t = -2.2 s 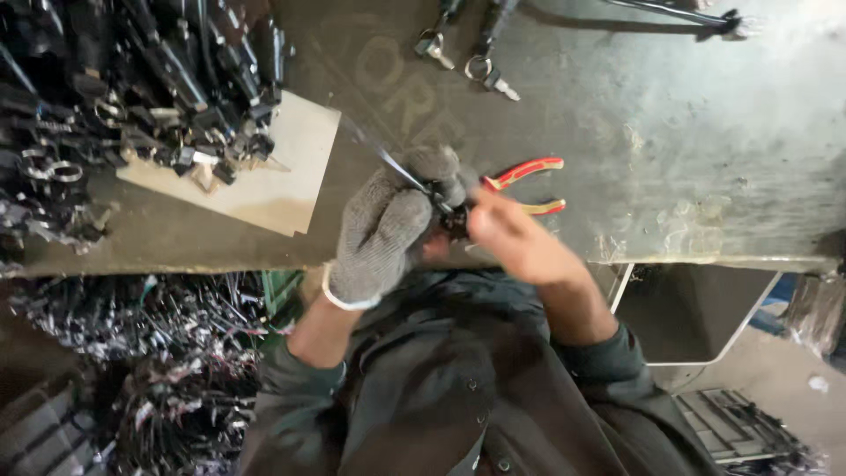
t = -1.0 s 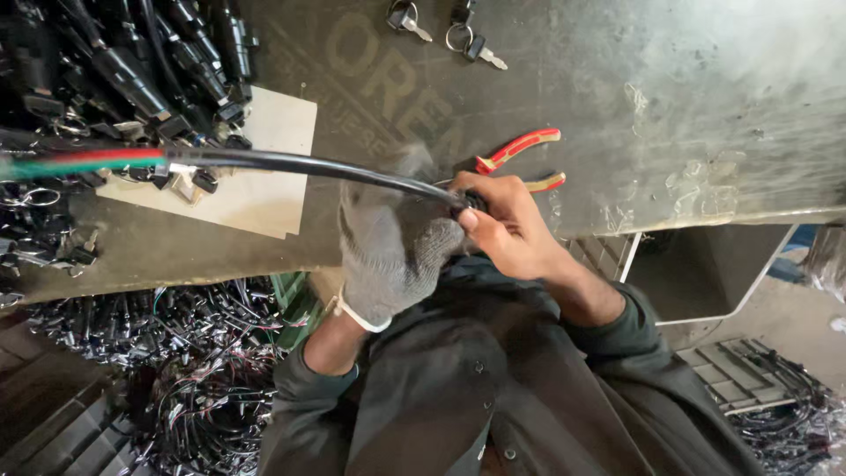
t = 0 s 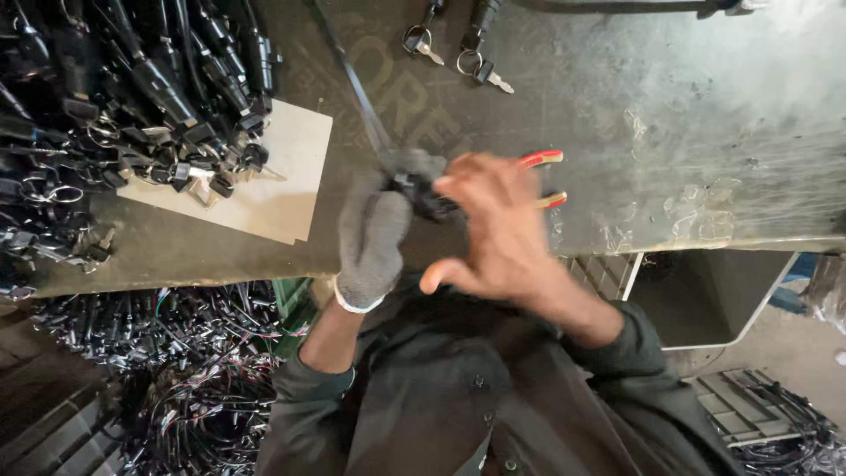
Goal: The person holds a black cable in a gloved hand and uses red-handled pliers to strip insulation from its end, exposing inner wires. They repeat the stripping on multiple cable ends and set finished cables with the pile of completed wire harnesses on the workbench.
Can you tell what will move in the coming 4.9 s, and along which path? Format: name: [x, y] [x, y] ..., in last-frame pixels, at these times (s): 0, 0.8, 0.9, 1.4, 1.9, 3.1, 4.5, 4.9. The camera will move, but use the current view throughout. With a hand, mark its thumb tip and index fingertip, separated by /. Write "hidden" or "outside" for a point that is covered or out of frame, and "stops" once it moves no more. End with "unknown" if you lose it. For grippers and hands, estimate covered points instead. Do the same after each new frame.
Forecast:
red-handled pliers: [539, 178] [470, 220] [473, 222] [474, 223] [480, 225] [503, 141] stops
black cable with key switch: [370, 122] [519, 167] [526, 154] [493, 147] [515, 135] hidden hidden hidden
black cable with key switch: [482, 20] [482, 20] [482, 20] [482, 20] [482, 20] [490, 6] outside [558, 434]
left hand: [393, 202]/[408, 169] [417, 254]/[413, 209] [419, 246]/[424, 207] [458, 266]/[422, 191] [434, 235]/[417, 198] [385, 174]/[333, 94] [526, 379]/[513, 331] [508, 346]/[508, 325]
right hand: [425, 270]/[459, 169] [437, 218]/[463, 191] [445, 217]/[473, 196] [458, 222]/[466, 198] [474, 230]/[485, 204] [565, 54]/[534, 34] [599, 450]/[543, 397] outside/[761, 398]

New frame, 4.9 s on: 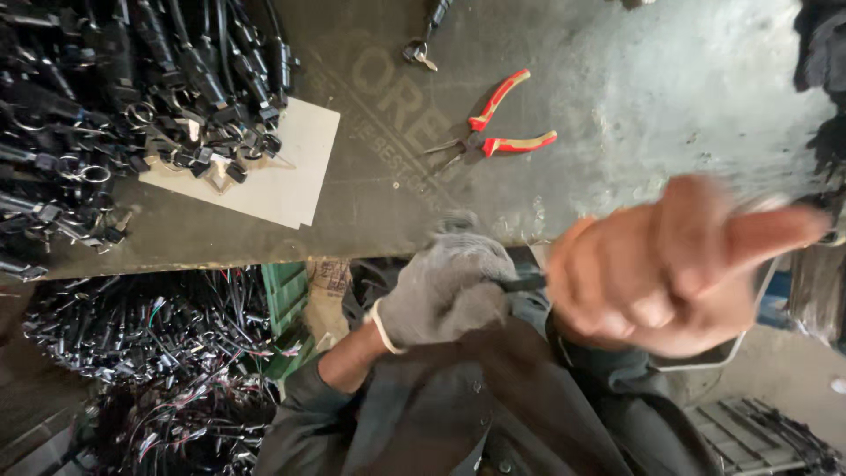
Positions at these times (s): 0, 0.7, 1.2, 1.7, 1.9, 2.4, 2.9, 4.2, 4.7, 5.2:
red-handled pliers: [489, 134] [489, 134] [489, 134] [489, 134] [489, 134] [489, 134] [489, 134] [470, 184] [466, 190] [471, 180]
black cable with key switch: [531, 282] [329, 220] [296, 205] [294, 220] [311, 216] [355, 240] [368, 92] [470, 117] [490, 107] [522, 118]
left hand: [496, 297]/[496, 283] [407, 220]/[395, 199] [419, 238]/[388, 182] [416, 251]/[399, 218] [430, 258]/[433, 234] [444, 247]/[447, 232] [394, 182]/[402, 167] [451, 212]/[417, 148] [436, 194]/[414, 149] [443, 227]/[457, 155]
right hand: [767, 223]/[697, 268] [451, 208]/[440, 180] [446, 230]/[433, 198] [435, 239]/[429, 234] [444, 241]/[439, 246] [450, 254]/[428, 248] [459, 199]/[476, 120] [440, 182]/[467, 163] [459, 207]/[467, 179] [441, 196]/[463, 170]

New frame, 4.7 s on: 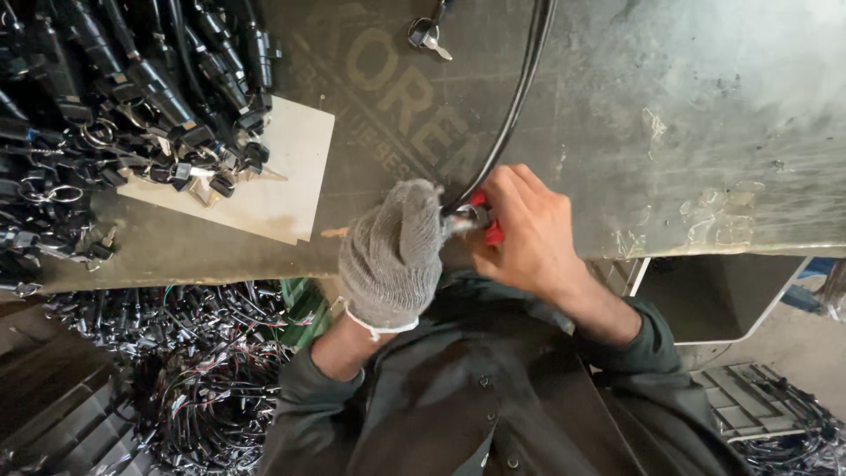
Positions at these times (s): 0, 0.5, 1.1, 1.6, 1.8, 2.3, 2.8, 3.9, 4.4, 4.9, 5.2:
red-handled pliers: [482, 218] [489, 219] [545, 64] stops
black cable with key switch: [516, 108] [555, 129] hidden hidden hidden hidden hidden hidden hidden hidden hidden
black cable with key switch: [435, 13] [435, 13] outside [607, 44] [428, 149] outside hidden outside outside [329, 60] outside
left hand: [448, 217]/[421, 179] [454, 268]/[473, 191] [326, 120]/[240, 24] [469, 182]/[485, 169] [472, 183]/[483, 169] [402, 94]/[439, 69] [583, 232]/[596, 205] [460, 157]/[429, 78] [478, 149]/[506, 95] [464, 171]/[468, 155] [440, 94]/[450, 78]
right hand: [474, 224]/[484, 196] [454, 216]/[480, 192] outside [595, 70]/[525, 60] [469, 191]/[446, 213] [460, 148]/[483, 112] outside [470, 160]/[466, 116] [474, 151]/[471, 160] [464, 205]/[445, 196] [449, 126]/[478, 66]

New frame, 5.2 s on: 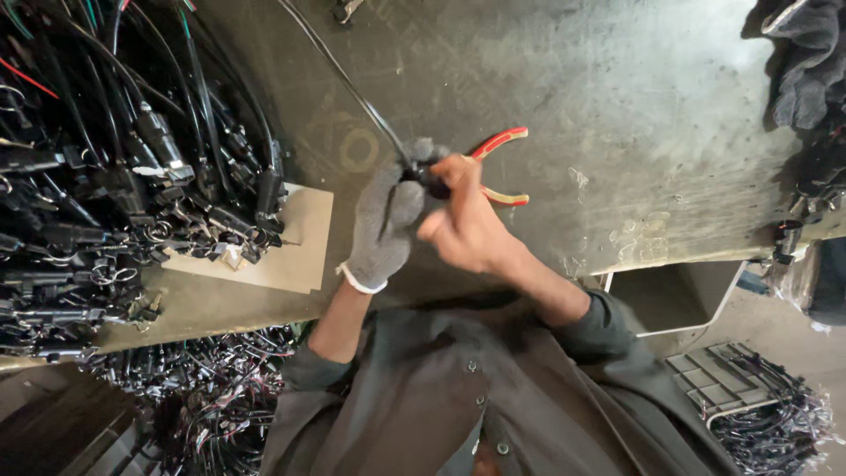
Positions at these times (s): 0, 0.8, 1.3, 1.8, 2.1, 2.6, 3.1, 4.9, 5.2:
red-handled pliers: [489, 167] [446, 210] [448, 209] [460, 218] [468, 224] [471, 238] [460, 263] [463, 211] [463, 211]
black cable with key switch: [354, 93] [479, 150] [423, 134] [455, 141] [466, 151] [486, 157] [481, 185] hidden hidden
bunch of black wire harnesses: hidden hidden hidden hidden hidden hidden hidden outside [441, 23]
left hand: [412, 184]/[419, 169] [400, 239]/[394, 186] [436, 248]/[395, 185] [453, 251]/[405, 194] [454, 254]/[410, 200] [446, 253]/[413, 213] [449, 298]/[423, 234] [339, 144]/[304, 104] [260, 128]/[246, 115]
right hand: [421, 204]/[439, 156] [424, 207]/[439, 186] [444, 212]/[445, 192] [433, 217]/[457, 198] [428, 213]/[457, 198] [444, 225]/[475, 215] [433, 245]/[455, 236] outside [480, 71]/outside

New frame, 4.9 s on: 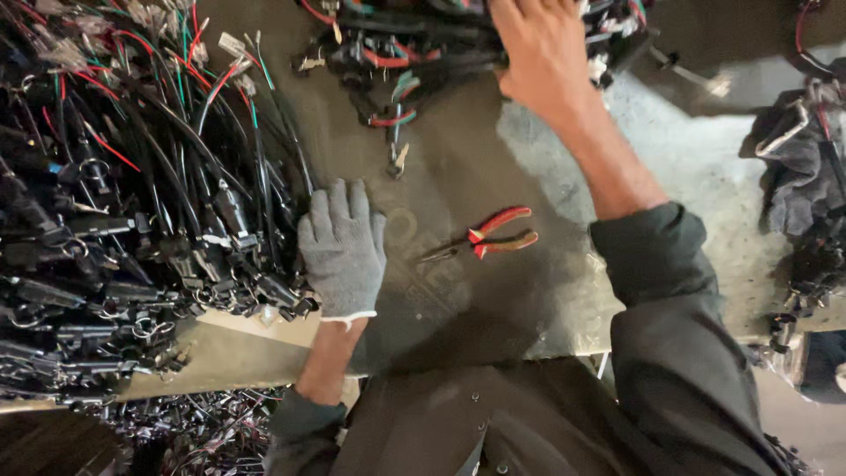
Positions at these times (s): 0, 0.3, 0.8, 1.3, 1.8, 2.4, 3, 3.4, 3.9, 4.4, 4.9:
bunch of black wire harnesses: [463, 37] [483, 127] [484, 222] [474, 217] [479, 224] [481, 232] [473, 185] [475, 172] [483, 219] stops
black cable with key switch: hidden hidden hidden hidden hidden hidden hidden hidden hidden [555, 324] [450, 444]
left hand: [379, 218]/[353, 183] [311, 203]/[301, 190] [276, 217]/[273, 203] [489, 106]/[468, 87] [498, 131]/[502, 120] [440, 286]/[438, 254] [442, 272]/[428, 233] [446, 257]/[428, 216] [463, 287]/[430, 249] [515, 388]/[499, 339] [474, 366]/[478, 335]
right hand: [493, 68]/outside [512, 165]/[503, 106] [489, 248]/[488, 199] [526, 126]/[611, 62] [655, 128]/[659, 117] [454, 249]/[459, 196] [542, 99]/[535, 87] [539, 154]/[545, 127] unknown

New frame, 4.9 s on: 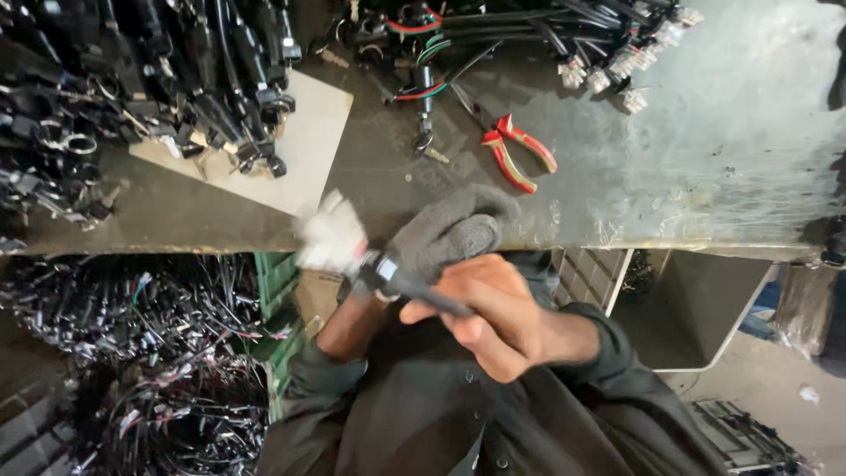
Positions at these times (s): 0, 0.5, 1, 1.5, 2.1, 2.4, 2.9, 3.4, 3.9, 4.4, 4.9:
red-handled pliers: [502, 136] [502, 136] [502, 136] [502, 136] [502, 136] [502, 136] [502, 136] [502, 136] [500, 135] [485, 167] [484, 178]
black cable with key switch: [436, 300] [354, 184] [535, 247] [349, 148] [314, 193] [349, 97] [353, 100] [340, 104] [387, 56] [543, 97] [503, 84]
left hand: [474, 219]/[482, 185] [421, 214]/[441, 201] [500, 260]/[498, 239] [441, 172]/[421, 140] [454, 200]/[435, 172] [435, 186]/[431, 147] [462, 194]/[475, 154] [442, 194]/[445, 186] [398, 156]/[406, 143] [440, 193]/[446, 146] [461, 215]/[438, 134]
right hand: [471, 316]/[440, 305] [471, 215]/[480, 182] [753, 191]/[710, 203] [457, 213]/[450, 188] [457, 194]/[451, 167] [473, 184]/[454, 164] [467, 188]/[448, 180] [438, 210]/[415, 183] [480, 164]/[529, 122] [474, 183]/[478, 161] [468, 187]/[477, 154]

